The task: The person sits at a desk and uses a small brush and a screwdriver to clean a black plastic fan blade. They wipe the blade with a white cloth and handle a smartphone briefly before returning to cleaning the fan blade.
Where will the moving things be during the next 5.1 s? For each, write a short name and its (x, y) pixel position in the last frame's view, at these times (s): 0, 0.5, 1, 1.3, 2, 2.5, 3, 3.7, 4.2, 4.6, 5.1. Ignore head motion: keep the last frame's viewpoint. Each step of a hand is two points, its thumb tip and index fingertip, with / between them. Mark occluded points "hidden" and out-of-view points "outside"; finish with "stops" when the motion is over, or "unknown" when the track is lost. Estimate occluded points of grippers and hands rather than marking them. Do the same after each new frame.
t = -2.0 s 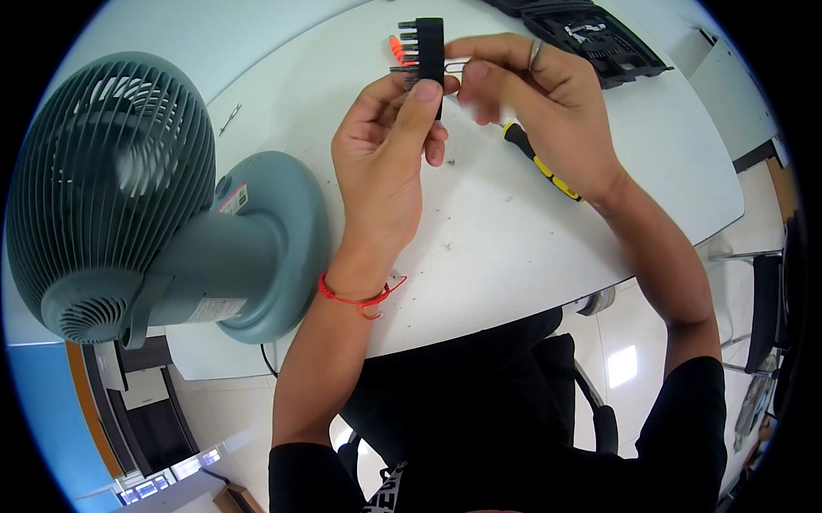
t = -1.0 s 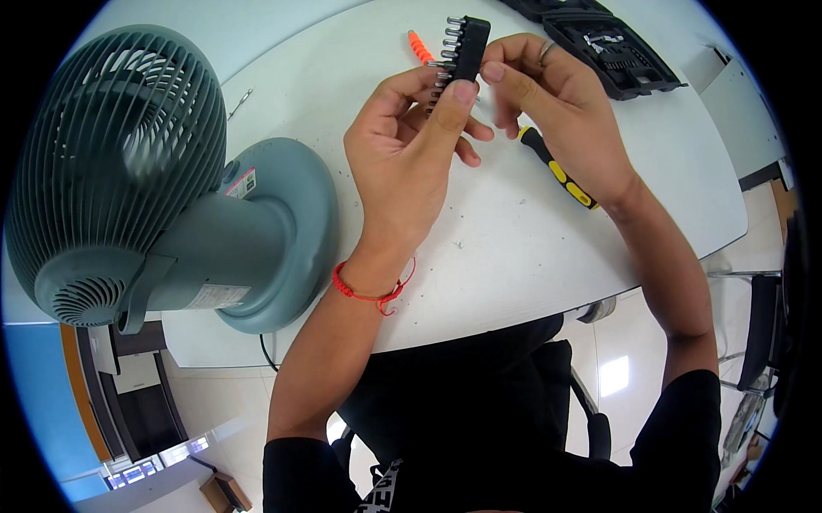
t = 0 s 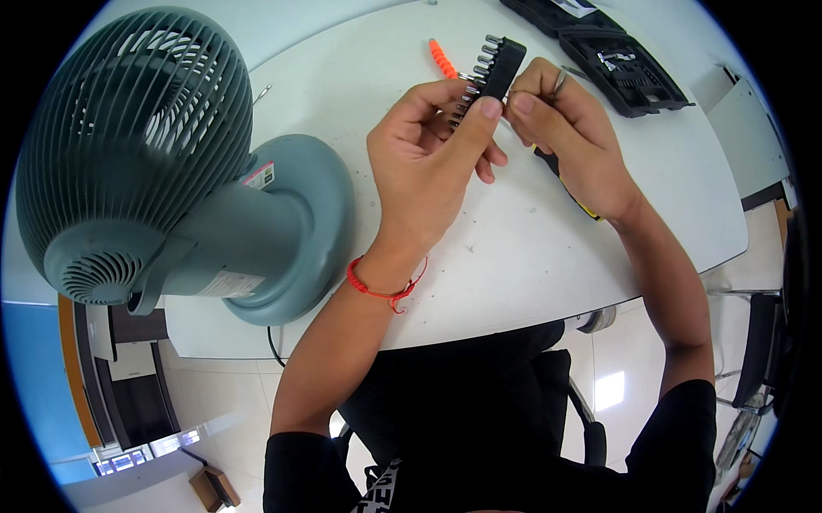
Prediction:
black screwdriver bit holder: (491, 85) (499, 89) (502, 97) (501, 88) (494, 84) (504, 92) (516, 97) (542, 59) (545, 69) (519, 77) (385, 58)
small dark screwdriver bit: hidden hidden hidden (477, 73) (472, 69) (478, 84) (482, 102) (486, 124) stops
left hand: (491, 105)/(484, 94) (500, 112)/(487, 105) (500, 121)/(490, 111) (489, 108)/(492, 107) (476, 98)/(488, 106) (493, 111)/(491, 123) (508, 119)/(502, 123) (448, 83)/(479, 82) (524, 137)/(509, 78) (510, 112)/(495, 97) (402, 76)/(401, 90)
right hand: (519, 101)/(525, 122) (524, 105)/(530, 121) (522, 111)/(534, 127) (520, 108)/(519, 118) (527, 105)/(524, 126) (531, 109)/(529, 131) (535, 109)/(527, 132) (569, 61)/(566, 88) (567, 75)/(541, 80) (541, 95)/(531, 116) (530, 106)/(532, 134)

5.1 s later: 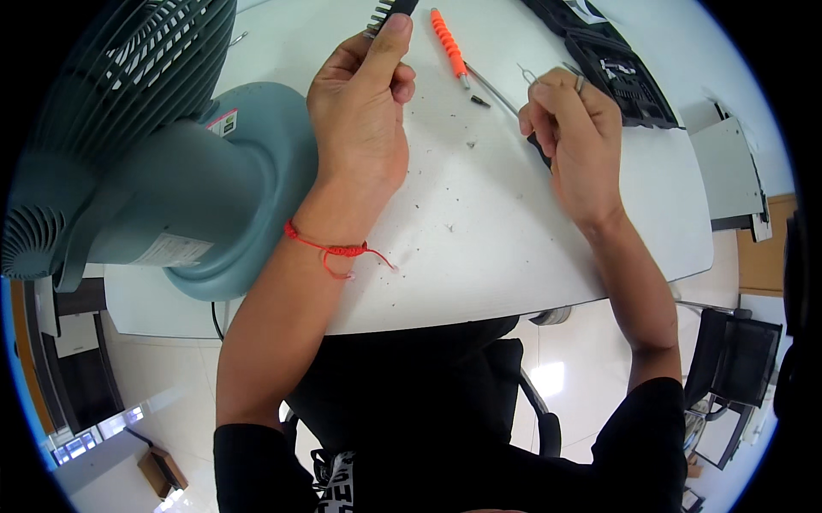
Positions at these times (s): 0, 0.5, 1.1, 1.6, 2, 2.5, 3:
black screwdriver bit holder: (396, 8) (453, 53) (478, 98) (436, 88) (440, 95) (443, 93) (447, 97)
metal paper clip: (528, 74) (530, 78) (533, 81) (496, 93) (498, 84) (498, 90) (508, 88)
left hand: (410, 28)/(402, 45) (452, 64)/(431, 61) (469, 100)/(455, 81) (436, 75)/(417, 53) (446, 82)/(426, 70) (437, 76)/(428, 57) (446, 120)/(441, 78)
right hand: (540, 89)/(534, 117) (543, 87)/(548, 111) (548, 84)/(559, 97) (511, 96)/(513, 94) (510, 82)/(528, 93) (522, 96)/(528, 101) (530, 91)/(541, 98)

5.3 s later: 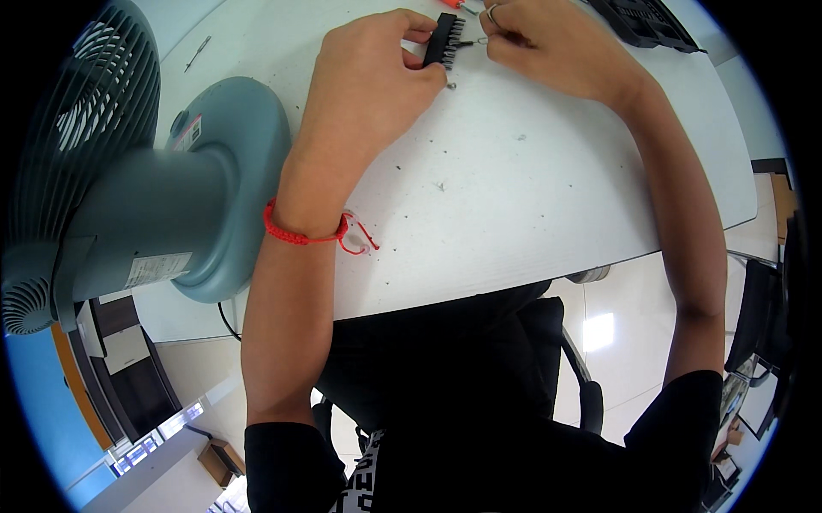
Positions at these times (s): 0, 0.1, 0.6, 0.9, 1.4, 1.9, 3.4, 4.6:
metal paper clip: (482, 40) (481, 42) (483, 42) (482, 37) (483, 35) (487, 23) hidden hidden
left hand: (433, 64)/(431, 33) (434, 65)/(432, 33) (448, 62)/(440, 31) (437, 62)/(427, 24) (438, 68)/(434, 38) (434, 71)/(428, 41) (423, 74)/(419, 45) (427, 69)/(433, 37)
right hand: (503, 44)/(525, 48) (502, 45)/(524, 49) (506, 46)/(523, 47) (507, 39)/(525, 43) (507, 37)/(522, 40) (508, 23)/(526, 29) (587, 61)/(606, 79) (583, 59)/(602, 81)

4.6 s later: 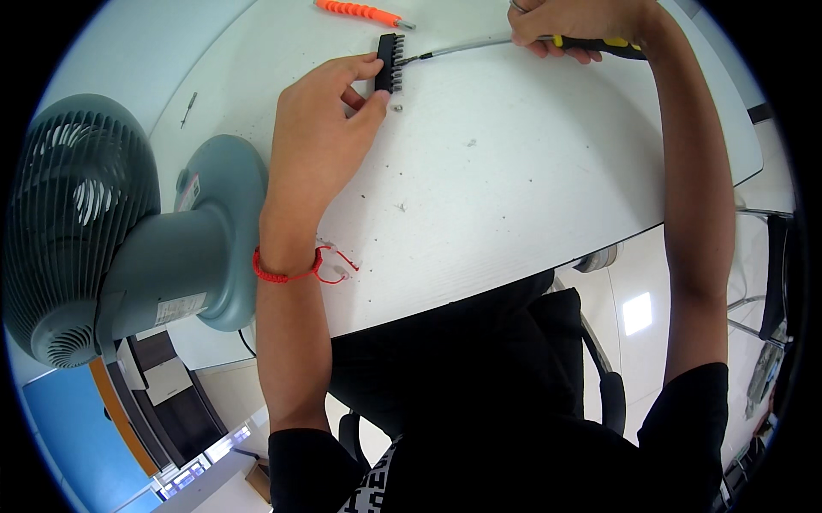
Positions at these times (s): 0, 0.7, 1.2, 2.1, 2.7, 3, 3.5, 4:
black screwdriver bit holder: (388, 63) (387, 63) (386, 62) (413, 63) (413, 59) (404, 52) (404, 47) (407, 45)
black and yellow screwdriver: (557, 41) (557, 43) (555, 44) (556, 48) (573, 29) (559, 29) (550, 25) (552, 18)
small dark screwdriver bit: (410, 60) (407, 61) (407, 62) (424, 75) (428, 27) (416, 25) (407, 22) outside
left hand: (380, 95)/(378, 62) (382, 95)/(380, 61) (382, 92)/(378, 60) (395, 101)/(401, 62) (408, 91)/(410, 60) (398, 76)/(400, 55) (384, 70)/(382, 55) (389, 71)/(386, 51)
right hand: (525, 43)/(553, 59) (526, 47)/(551, 61) (525, 48)/(546, 62) (523, 54)/(547, 68) (523, 19)/(563, 45) (505, 15)/(553, 44) (499, 10)/(532, 39) outside/(537, 21)

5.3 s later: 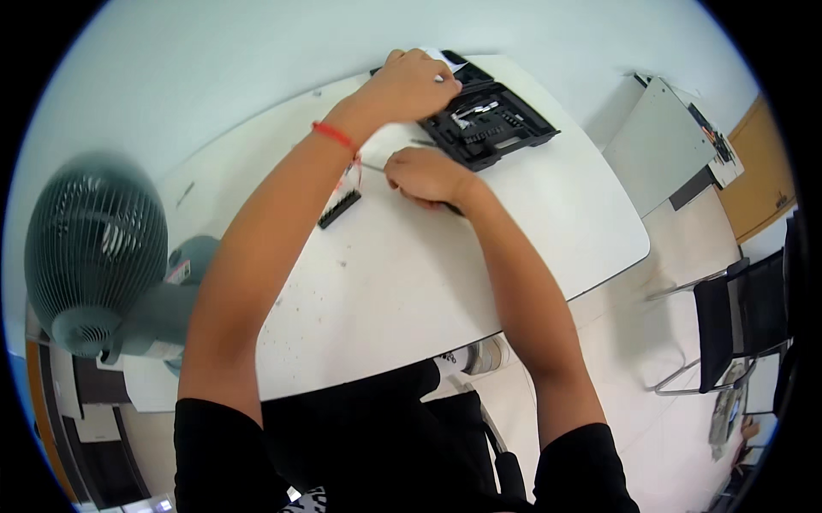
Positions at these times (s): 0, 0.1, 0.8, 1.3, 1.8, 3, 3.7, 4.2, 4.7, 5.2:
black and yellow screwdriver: (417, 185) (420, 177) (414, 170) (446, 142) (463, 136) (472, 194) (447, 214) (434, 228) (414, 216) (378, 208)
small dark screwdriver bit: (360, 161) (360, 161) (392, 152) (416, 146) (416, 146) (416, 146) (369, 215) (352, 223) (331, 181) (305, 138)
white paper wipe: (439, 59) (450, 54) (426, 13) (298, 107) (283, 151) (320, 172) (318, 210) (325, 212) (314, 193) (307, 166)
left hand: (469, 106)/(468, 84) (467, 79)/(460, 64) (423, 20)/(412, 16) (283, 113)/(277, 106) (258, 163)/(263, 162) (305, 198)/(302, 185) (309, 236)/(304, 233) (321, 230)/(322, 217) (290, 202)/(305, 188) (255, 175)/(280, 161)
right hand: (413, 170)/(419, 181) (397, 164)/(404, 182) (402, 164)/(407, 175) (438, 145)/(447, 151) (460, 132)/(470, 136) (454, 187)/(465, 192) (430, 215)/(438, 215) (414, 228)/(424, 227) (396, 208)/(399, 212) (362, 194)/(364, 200)

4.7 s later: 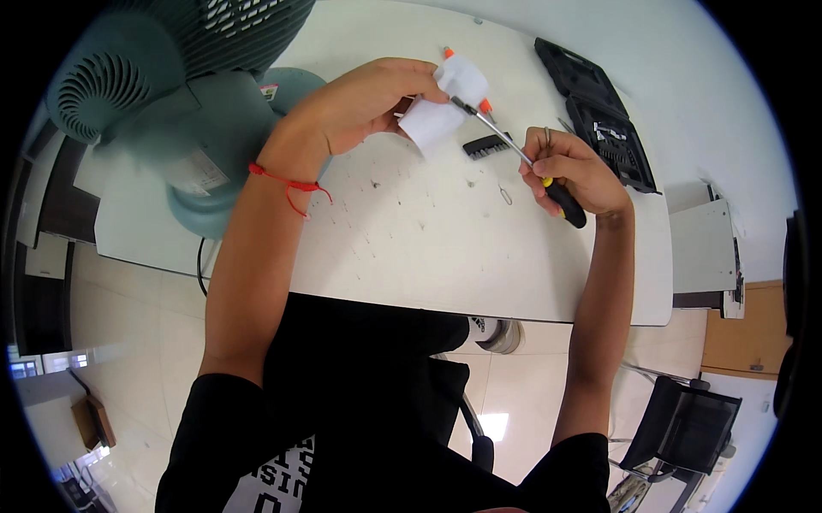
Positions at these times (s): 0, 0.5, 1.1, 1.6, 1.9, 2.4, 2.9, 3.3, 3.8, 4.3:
black and yellow screwdriver: (547, 182) (527, 157) (526, 151) (518, 133) (528, 136) (529, 146) (523, 129) (552, 140) (557, 132) (557, 152)
small dark screwdriver bit: (460, 103) (463, 50) (473, 57) hidden hidden hidden hidden hidden hidden hidden
white paper wipe: (447, 103) (461, 73) (460, 58) (450, 55) (450, 57) (443, 59) (432, 58) (425, 52) (475, 77) (491, 80)
left hand: (444, 94)/(450, 93) (432, 46)/(458, 52) (445, 63)/(468, 55) (442, 58)/(461, 60) (443, 60)/(457, 57) (443, 62)/(451, 62) (436, 73)/(442, 66) (434, 62)/(441, 61) (476, 82)/(489, 78) (487, 97)/(507, 97)
right hand: (536, 166)/(534, 171) (519, 135)/(515, 140) (518, 127)/(520, 133) (513, 130)/(517, 136) (518, 129)/(523, 132) (518, 134)/(515, 120) (517, 136)/(517, 121) (535, 130)/(544, 126) (511, 106)/(511, 95) (506, 120)/(512, 109)

